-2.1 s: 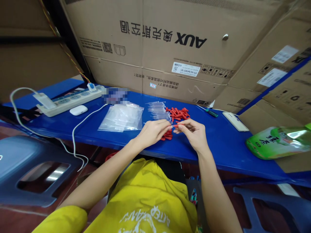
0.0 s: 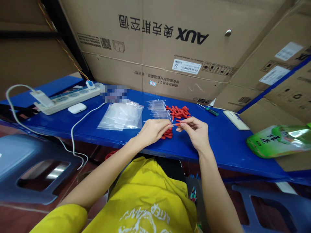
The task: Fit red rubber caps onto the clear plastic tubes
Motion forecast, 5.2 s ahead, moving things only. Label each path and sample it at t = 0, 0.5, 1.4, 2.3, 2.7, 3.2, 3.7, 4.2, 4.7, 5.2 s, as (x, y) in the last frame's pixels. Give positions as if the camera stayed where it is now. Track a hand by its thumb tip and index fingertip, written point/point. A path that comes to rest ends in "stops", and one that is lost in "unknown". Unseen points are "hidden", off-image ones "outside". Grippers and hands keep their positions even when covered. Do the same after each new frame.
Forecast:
clear plastic tube: (173, 125) (172, 126) (172, 123) (173, 125) (172, 123) (171, 125) (166, 120) (162, 119) hidden hidden
left hand: (172, 126)/(169, 131) (172, 127)/(168, 132) (171, 124)/(171, 126) (172, 126)/(167, 130) (172, 125)/(172, 124) (170, 125)/(168, 128) (156, 112)/(158, 107) (151, 108)/(154, 104) (161, 115)/(163, 112) (162, 112)/(162, 107)
right hand: (179, 123)/(181, 124) (178, 124)/(179, 124) (179, 124)/(180, 120) (176, 126)/(176, 125) (179, 123)/(179, 120) (178, 125)/(178, 125) (171, 122)/(170, 120) (176, 124)/(170, 120) (175, 125)/(171, 122) (180, 120)/(178, 119)

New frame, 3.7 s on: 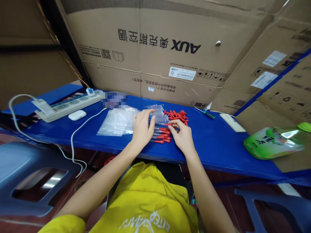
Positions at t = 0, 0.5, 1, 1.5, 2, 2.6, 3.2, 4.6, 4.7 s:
red rubber cap: hidden hidden hidden hidden hidden (184, 126) (185, 125) (172, 124) (171, 125)
left hand: (154, 117)/(156, 113) (150, 113)/(152, 110) (159, 120)/(161, 117) (160, 117)/(160, 113) (166, 126)/(169, 125) (167, 126)/(169, 127) (165, 124)/(165, 126) (164, 122)/(163, 128) (164, 122)/(163, 128)
right hand: (169, 126)/(168, 125) (174, 128)/(168, 125) (174, 130)/(169, 127) (178, 124)/(175, 124) (172, 125)/(171, 120) (184, 129)/(183, 126) (187, 128)/(185, 124) (170, 124)/(169, 124) (170, 124)/(169, 124)

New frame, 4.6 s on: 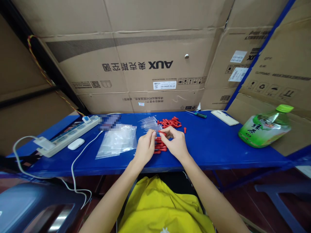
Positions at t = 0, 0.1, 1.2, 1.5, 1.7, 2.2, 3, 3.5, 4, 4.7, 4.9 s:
red rubber cap: (163, 134) (162, 134) (163, 136) (164, 136) (165, 134) (167, 132) (164, 134) (165, 136) (169, 135) (165, 137) (165, 137)
clear plastic tube: (157, 133) (157, 134) (159, 136) (160, 136) (161, 134) (162, 133) (159, 133) (161, 137) (163, 136) (159, 135) (159, 135)
left hand: (155, 133)/(156, 139) (156, 134)/(156, 139) (159, 139)/(159, 144) (160, 139)/(160, 144) (160, 138)/(164, 137) (161, 138)/(164, 137) (158, 137)/(159, 140) (160, 140)/(160, 143) (161, 138)/(164, 138) (159, 138)/(161, 137) (159, 137)/(160, 136)

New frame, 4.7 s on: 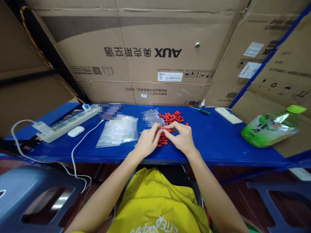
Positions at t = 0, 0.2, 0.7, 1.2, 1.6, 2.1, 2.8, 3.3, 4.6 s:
left hand: (161, 131)/(163, 130) (161, 129)/(162, 129) (161, 130)/(163, 132) (160, 132)/(165, 130) (162, 134)/(164, 135) (163, 131)/(164, 134) (164, 134)/(165, 137) (164, 134)/(164, 138) (163, 132)/(162, 136)
right hand: (164, 130)/(165, 131) (164, 130)/(164, 131) (165, 129)/(165, 129) (164, 131)/(167, 130) (164, 133)/(167, 131) (169, 129)/(170, 125) (170, 129)/(172, 129) (168, 131)/(171, 131) (171, 125)/(172, 127)

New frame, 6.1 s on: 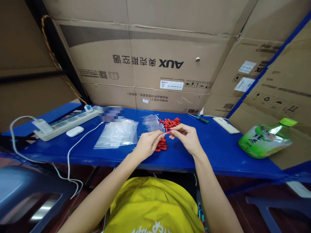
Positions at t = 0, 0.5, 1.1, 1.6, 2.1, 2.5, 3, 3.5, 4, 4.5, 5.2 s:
red rubber cap: hidden hidden (187, 131) (187, 131) (187, 131) (187, 131) (187, 131) (186, 132) (186, 128) (169, 128) (165, 130)
left hand: (163, 136)/(164, 138) (163, 137)/(163, 141) (158, 134)/(159, 134) (157, 133)/(159, 132) (151, 131)/(158, 128) (155, 130)/(159, 128) (162, 134)/(168, 131) (160, 132)/(162, 134) (161, 132)/(161, 137) stops
right hand: (171, 131)/(171, 131) (169, 132)/(170, 133) (166, 133)/(166, 132) (171, 133)/(165, 130) (170, 136)/(167, 133) (171, 135)/(169, 136) (166, 133)/(164, 133) (184, 133)/(183, 129) (181, 128)/(180, 128) (168, 129)/(170, 126) (165, 132)/(168, 131)

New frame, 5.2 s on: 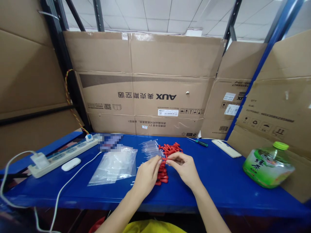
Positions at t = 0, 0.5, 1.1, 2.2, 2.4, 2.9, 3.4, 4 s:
left hand: (160, 161)/(161, 167) (160, 162)/(163, 166) (162, 164)/(168, 162) (163, 166)/(168, 163) (164, 166)/(167, 165) (162, 163)/(167, 159) (162, 164)/(165, 166) (162, 166)/(163, 170)

